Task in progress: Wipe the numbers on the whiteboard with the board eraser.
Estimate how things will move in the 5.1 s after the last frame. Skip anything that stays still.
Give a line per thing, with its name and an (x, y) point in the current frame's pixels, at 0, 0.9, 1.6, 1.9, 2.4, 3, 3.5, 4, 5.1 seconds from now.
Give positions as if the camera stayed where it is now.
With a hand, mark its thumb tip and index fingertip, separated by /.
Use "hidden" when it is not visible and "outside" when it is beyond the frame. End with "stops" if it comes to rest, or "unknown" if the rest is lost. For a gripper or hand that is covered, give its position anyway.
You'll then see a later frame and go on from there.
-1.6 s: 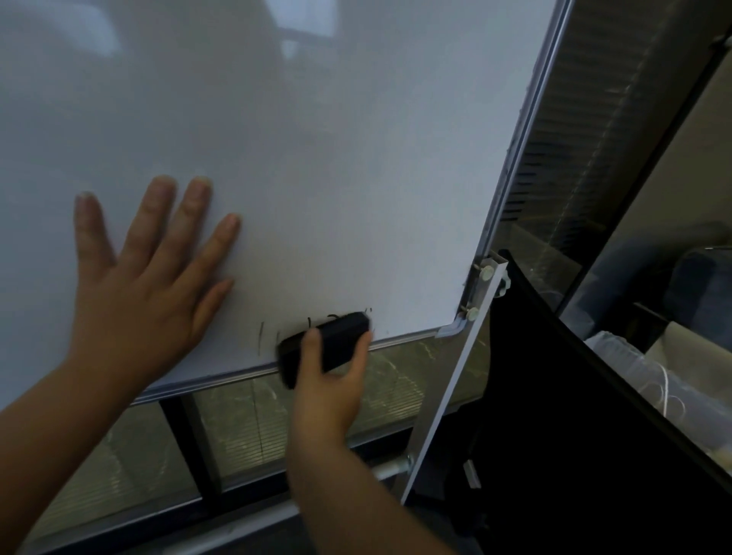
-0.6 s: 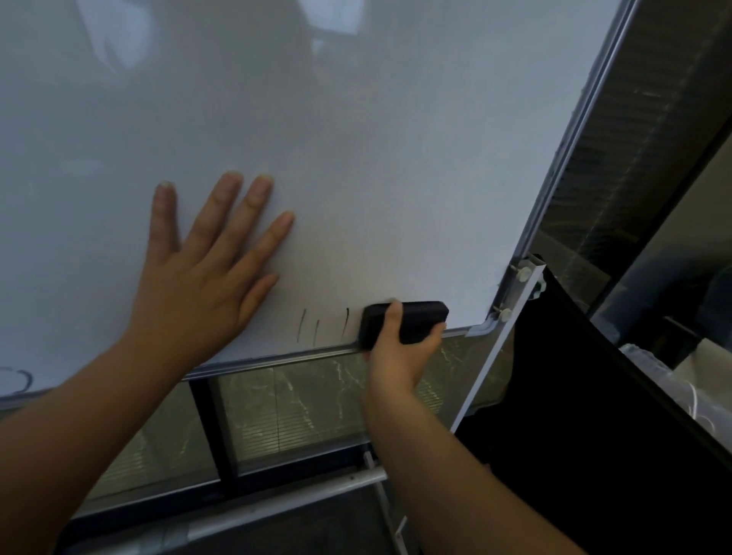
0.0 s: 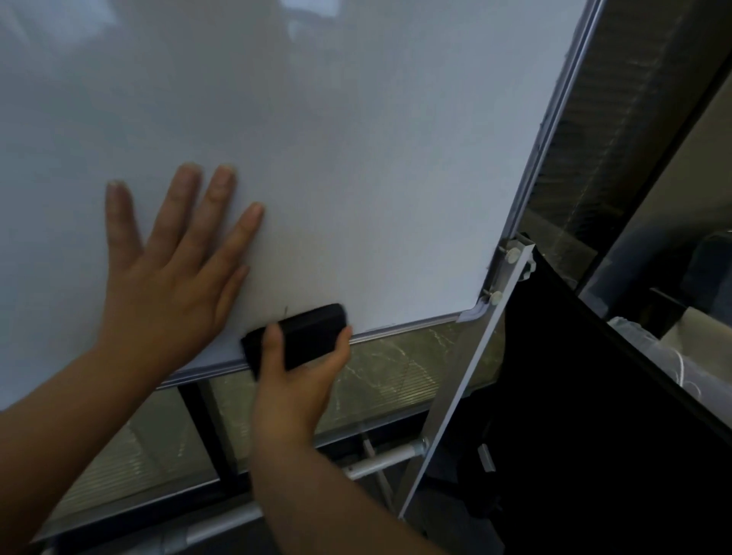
black board eraser: (295, 340) (258, 339) (402, 270) (318, 300) (261, 310) (290, 230) (226, 346) (132, 370) (78, 320)
left hand: (239, 252)/(241, 192) (222, 255)/(231, 197) (204, 256)/(229, 209) (204, 257)/(227, 207) (230, 273)/(234, 208) (229, 284)/(218, 207) (185, 323)/(170, 250) outside outside
right hand: (270, 327)/(348, 318) (225, 325)/(308, 326) (366, 290)/(421, 270) (283, 327)/(332, 302) (236, 342)/(279, 300) (292, 270)/(326, 206) (248, 351)/(223, 313) (164, 381)/(128, 338) (98, 341)/(95, 282)

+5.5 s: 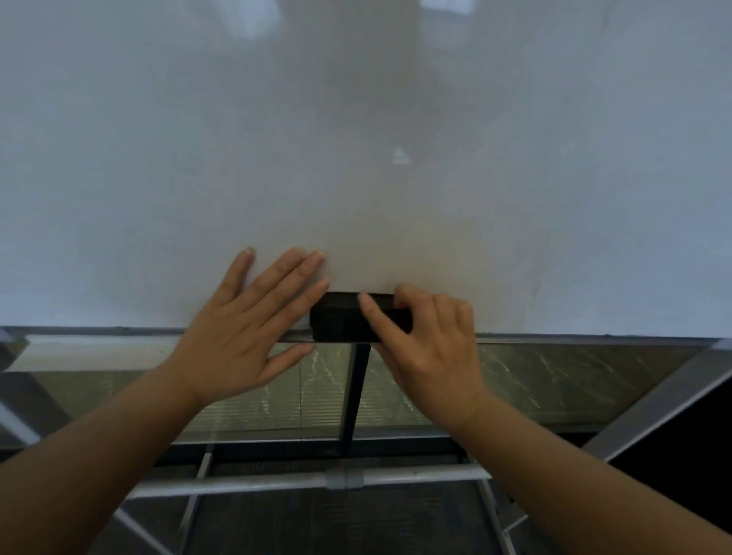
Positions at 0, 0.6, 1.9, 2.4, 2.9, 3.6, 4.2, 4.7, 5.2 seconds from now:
black board eraser: (360, 317) (463, 327) (542, 254) (658, 97) outside outside outside hidden outside
left hand: (318, 331)/(325, 264) (318, 333)/(325, 264) (353, 146)/(354, 59) (446, 174)/(455, 103) outside outside outside outside outside
right hand: (387, 318)/(369, 287) (487, 338)/(482, 296) (557, 264)/(541, 228) (630, 147)/(671, 52) outside outside (161, 21)/outside outside outside

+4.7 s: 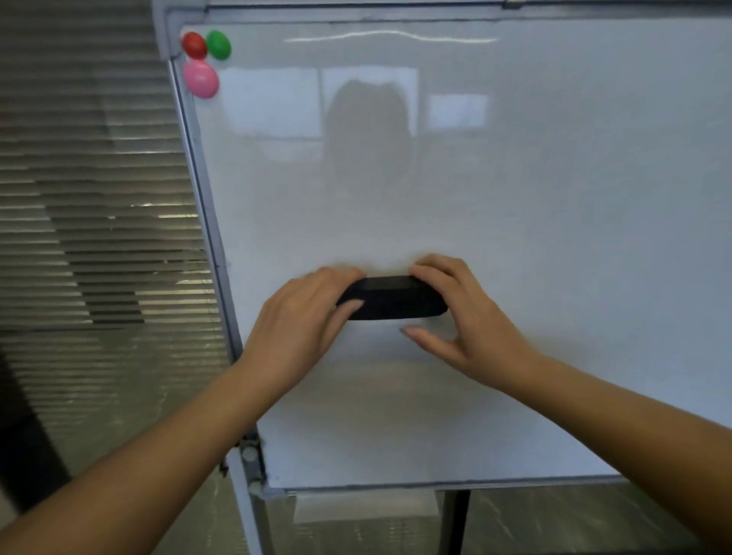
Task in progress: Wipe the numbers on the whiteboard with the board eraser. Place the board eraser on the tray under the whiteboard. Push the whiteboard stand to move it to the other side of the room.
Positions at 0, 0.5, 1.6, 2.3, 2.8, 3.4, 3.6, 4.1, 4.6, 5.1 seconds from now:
black board eraser: (391, 298) (383, 256) (363, 476) (373, 485) (382, 495) stops
left hand: (360, 299)/(356, 279) (360, 282)/(352, 229) (326, 528)/(341, 473) (371, 548)/(368, 483) outside outside outside outside/(556, 531) (511, 474)/(501, 489) (489, 443)/(501, 448)
right hand: (401, 322)/(409, 267) (404, 271)/(409, 223) (391, 482)/(377, 458) (430, 525)/(419, 477) outside outside outside (675, 548)/(651, 523) (641, 456)/(601, 486) (648, 438)/(584, 440)

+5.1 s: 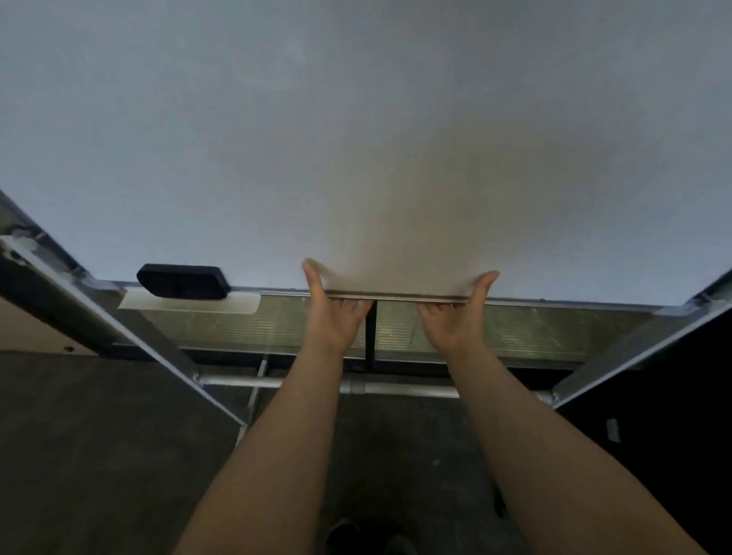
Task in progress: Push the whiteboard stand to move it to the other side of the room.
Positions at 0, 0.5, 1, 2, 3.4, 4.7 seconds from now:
whiteboard on a wheeled stand: (377, 132) (385, 192) (390, 220) (467, 399) hidden hidden
left hand: (312, 259)/(349, 268) (302, 279)/(336, 277) (303, 301)/(338, 302) (330, 458)/(372, 452) outside unknown
right hand: (487, 268)/(437, 267) (492, 289)/(445, 284) (505, 331)/(462, 319) outside unknown

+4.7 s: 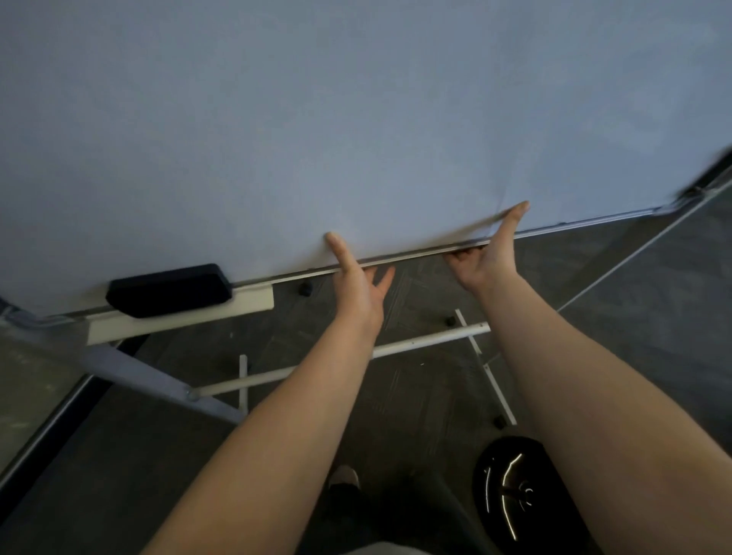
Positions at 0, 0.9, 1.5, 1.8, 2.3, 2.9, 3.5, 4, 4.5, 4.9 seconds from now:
whiteboard on a wheeled stand: (366, 126) (560, 60) (656, 42) (688, 27) outside outside outside outside outside outside
left hand: (331, 235)/(349, 238) (500, 131)/(501, 145) (592, 105)/(585, 124) (625, 88)/(618, 110) (680, 65)/(684, 79) outside outside outside outside outside
right hand: (517, 198)/(466, 214) (656, 129)/(597, 154) outside/(682, 138) outside/(718, 130) outside outside outside outside outside outside

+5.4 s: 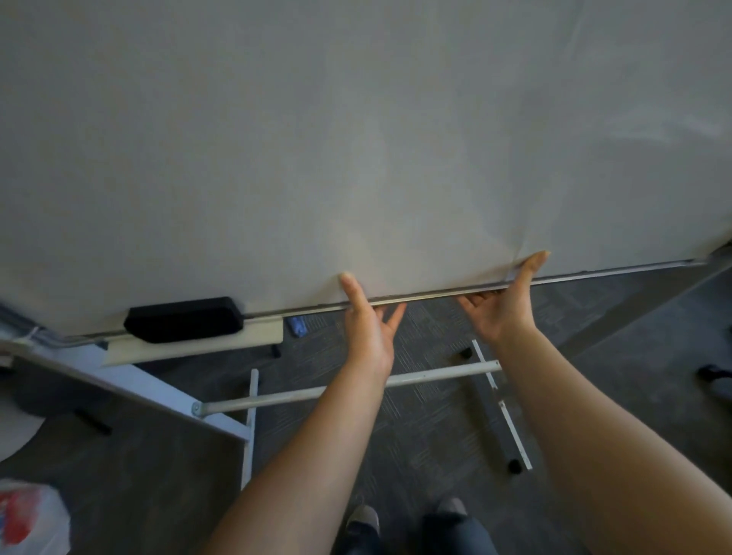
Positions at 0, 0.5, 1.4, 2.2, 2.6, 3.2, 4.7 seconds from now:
whiteboard on a wheeled stand: (372, 146) (469, 85) (537, 34) outside outside outside outside
left hand: (342, 273)/(356, 269) (461, 201)/(459, 205) (536, 123)/(524, 135) (513, 82)/(512, 86) (502, 62)/(487, 82) (496, 33)/(476, 57) (480, 27)/(460, 55)
right hand: (536, 249)/(485, 260) (612, 170)/(553, 190) (630, 100)/(592, 120) (605, 51)/(572, 78) (579, 38)/(547, 67) (557, 26)/(532, 55) (543, 18)/(515, 48)

